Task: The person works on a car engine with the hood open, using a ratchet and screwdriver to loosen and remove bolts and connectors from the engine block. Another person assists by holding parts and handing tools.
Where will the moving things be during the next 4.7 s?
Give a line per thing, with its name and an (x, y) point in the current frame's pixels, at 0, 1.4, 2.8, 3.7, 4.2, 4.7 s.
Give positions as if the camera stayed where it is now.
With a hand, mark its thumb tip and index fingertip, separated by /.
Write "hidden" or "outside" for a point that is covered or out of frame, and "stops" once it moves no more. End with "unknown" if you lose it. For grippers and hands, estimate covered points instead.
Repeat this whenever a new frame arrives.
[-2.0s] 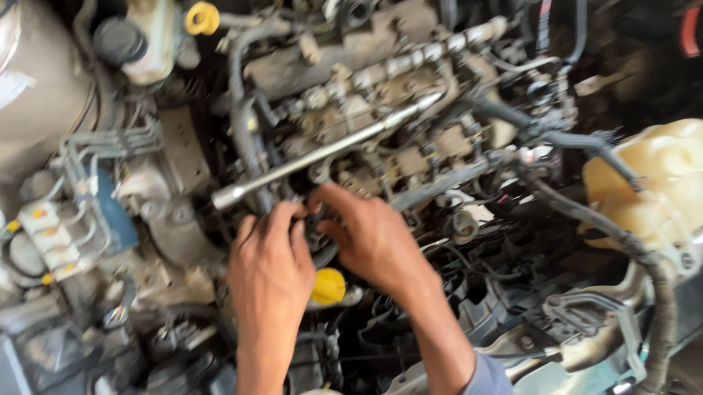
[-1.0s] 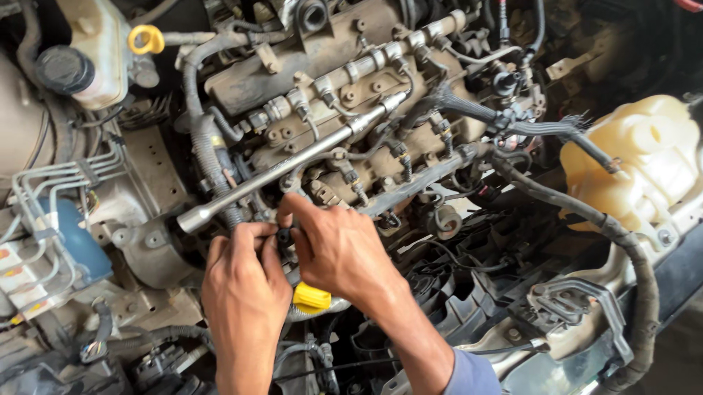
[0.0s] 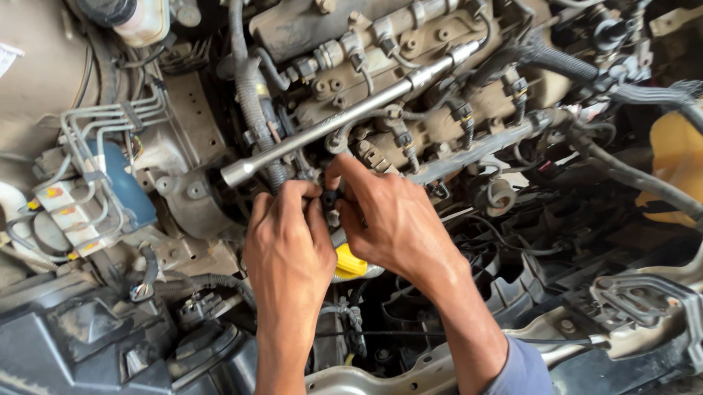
right hand: (345, 205)/(337, 181) (339, 210)/(333, 179) (363, 194)/(349, 186) (355, 223)/(359, 222) (354, 201)/(356, 191) (355, 216)/(363, 203)

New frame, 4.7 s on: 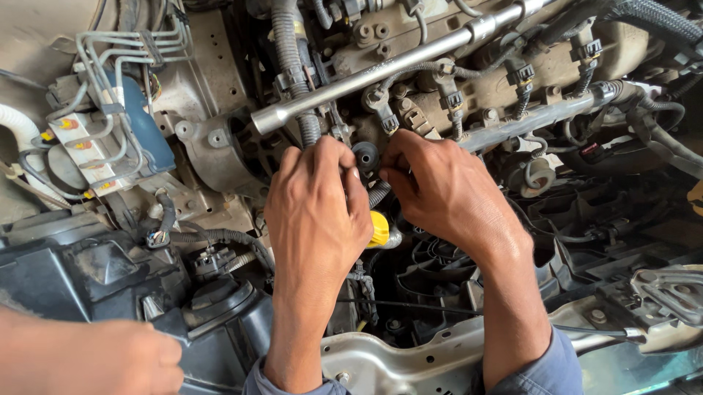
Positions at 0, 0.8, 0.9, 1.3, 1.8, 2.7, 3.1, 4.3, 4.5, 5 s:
left hand: (352, 170)/(344, 161) (355, 169)/(350, 150) (357, 171)/(351, 145) (356, 172)/(353, 146) (351, 167)/(346, 151) (357, 174)/(352, 152) (357, 171)/(353, 150) (364, 169)/(356, 150) (362, 171)/(355, 148) (365, 170)/(365, 143)
right hand: (386, 177)/(395, 164) (381, 169)/(388, 140) (379, 165)/(382, 138) (378, 163)/(379, 148) (382, 159)/(381, 144) (393, 159)/(386, 148) (395, 164)/(391, 147) (412, 156)/(397, 149) (390, 160)/(382, 142) (399, 160)/(390, 148)

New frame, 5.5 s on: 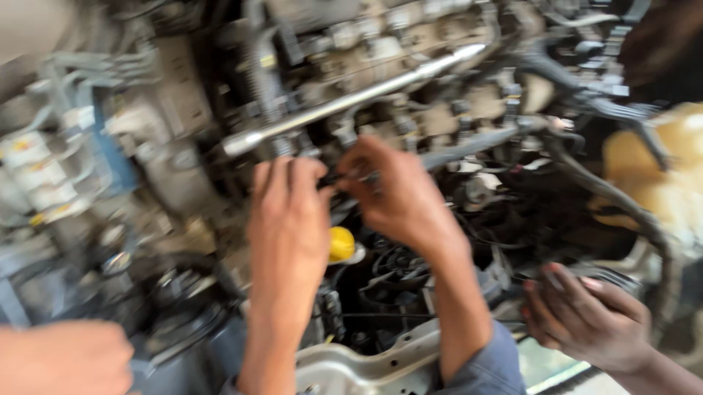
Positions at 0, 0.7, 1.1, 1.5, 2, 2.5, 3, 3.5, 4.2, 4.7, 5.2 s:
small black round plastic connector: (330, 179) (319, 182) (312, 179) (319, 175) (329, 171) stops
left hand: (326, 191)/(316, 172) (315, 200)/(309, 176) (305, 189)/(301, 170) (330, 199)/(323, 162) (330, 187)/(310, 169) (301, 175)/(297, 171) (322, 186)/(316, 166) (316, 185)/(309, 179) (315, 186)/(310, 163) (319, 183)/(315, 157) (319, 179)/(316, 160)
right hand: (342, 185)/(345, 165) (336, 202)/(338, 170) (334, 192)/(329, 163) (334, 192)/(333, 162) (355, 178)/(347, 164) (350, 174)/(342, 157) (356, 189)/(345, 178) (347, 184)/(347, 166) (344, 185)/(342, 159) (343, 183)/(345, 162) (343, 178)/(343, 160)

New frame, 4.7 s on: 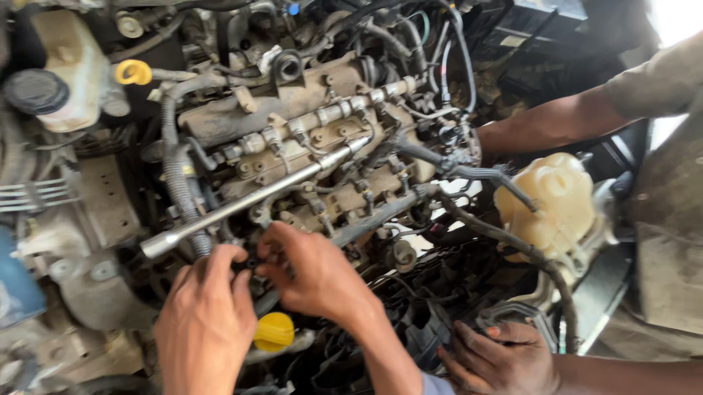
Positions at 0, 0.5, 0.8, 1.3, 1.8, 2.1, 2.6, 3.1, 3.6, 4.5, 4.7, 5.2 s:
small black round plastic connector: (249, 262) (249, 262) (249, 262) (242, 263) (242, 266) (240, 265) (236, 266) (243, 263) (250, 257) (265, 247) (268, 245) (262, 251)
left hand: (245, 275)/(238, 251) (243, 272)/(239, 253) (243, 271)/(237, 252) (235, 273)/(232, 256) (235, 280)/(228, 263) (232, 282)/(227, 267) (232, 281)/(219, 265) (242, 272)/(234, 256) (246, 275)/(242, 252) (264, 285)/(246, 253) (266, 280)/(250, 249) (246, 277)/(235, 260)
right hand: (269, 271)/(268, 251) (269, 266)/(267, 249) (267, 267)/(265, 250) (267, 268)/(264, 250) (264, 275)/(264, 252) (261, 276)/(263, 251) (259, 278)/(259, 250) (262, 266)/(260, 246) (264, 267)/(259, 239) (270, 255)/(268, 237) (275, 255)/(277, 239) (254, 281)/(259, 242)

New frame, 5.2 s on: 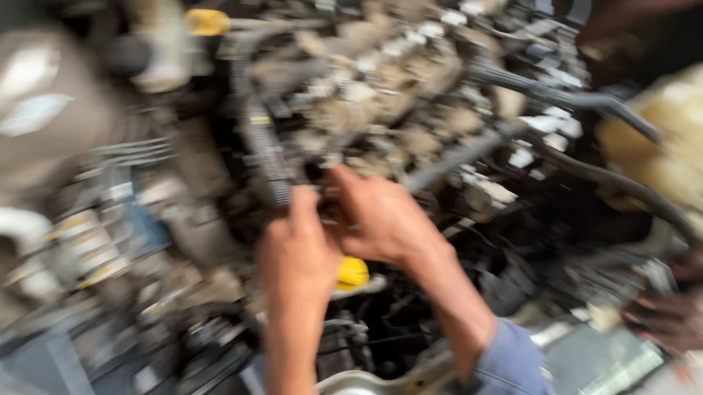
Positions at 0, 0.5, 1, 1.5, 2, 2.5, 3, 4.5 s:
small black round plastic connector: (337, 196) (331, 201) (325, 207) (329, 209) stops
right hand: (331, 223)/(334, 187) (329, 226)/(334, 182) (337, 205)/(334, 188) (338, 200)/(338, 191) (347, 202)/(340, 194) (348, 215)/(339, 198) (342, 211)/(336, 199) (343, 202)/(338, 194)

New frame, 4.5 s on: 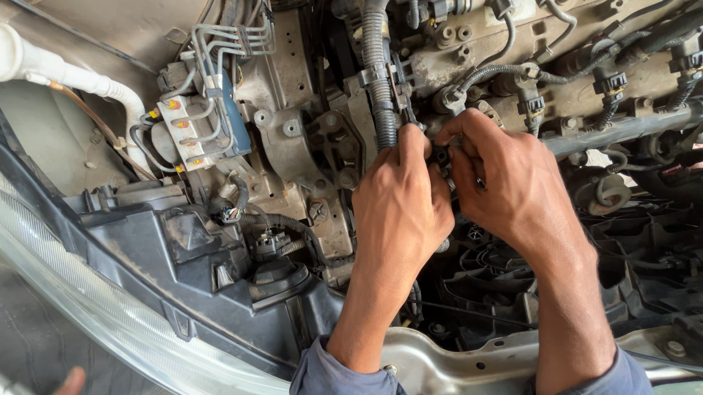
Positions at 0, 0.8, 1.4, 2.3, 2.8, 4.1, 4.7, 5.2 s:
left hand: (431, 178)/(420, 150) (459, 163)/(440, 141) (473, 147)/(453, 131) (445, 166)/(436, 140) (448, 161)/(437, 143) (436, 163)/(429, 125) (433, 172)/(427, 131) (438, 172)/(429, 130)
right hand: (457, 149)/(453, 138) (452, 157)/(463, 128) (470, 156)/(481, 123) (453, 160)/(456, 133) (468, 155)/(460, 120) (461, 155)/(462, 118) (457, 157)/(455, 120) (457, 152)/(456, 124)

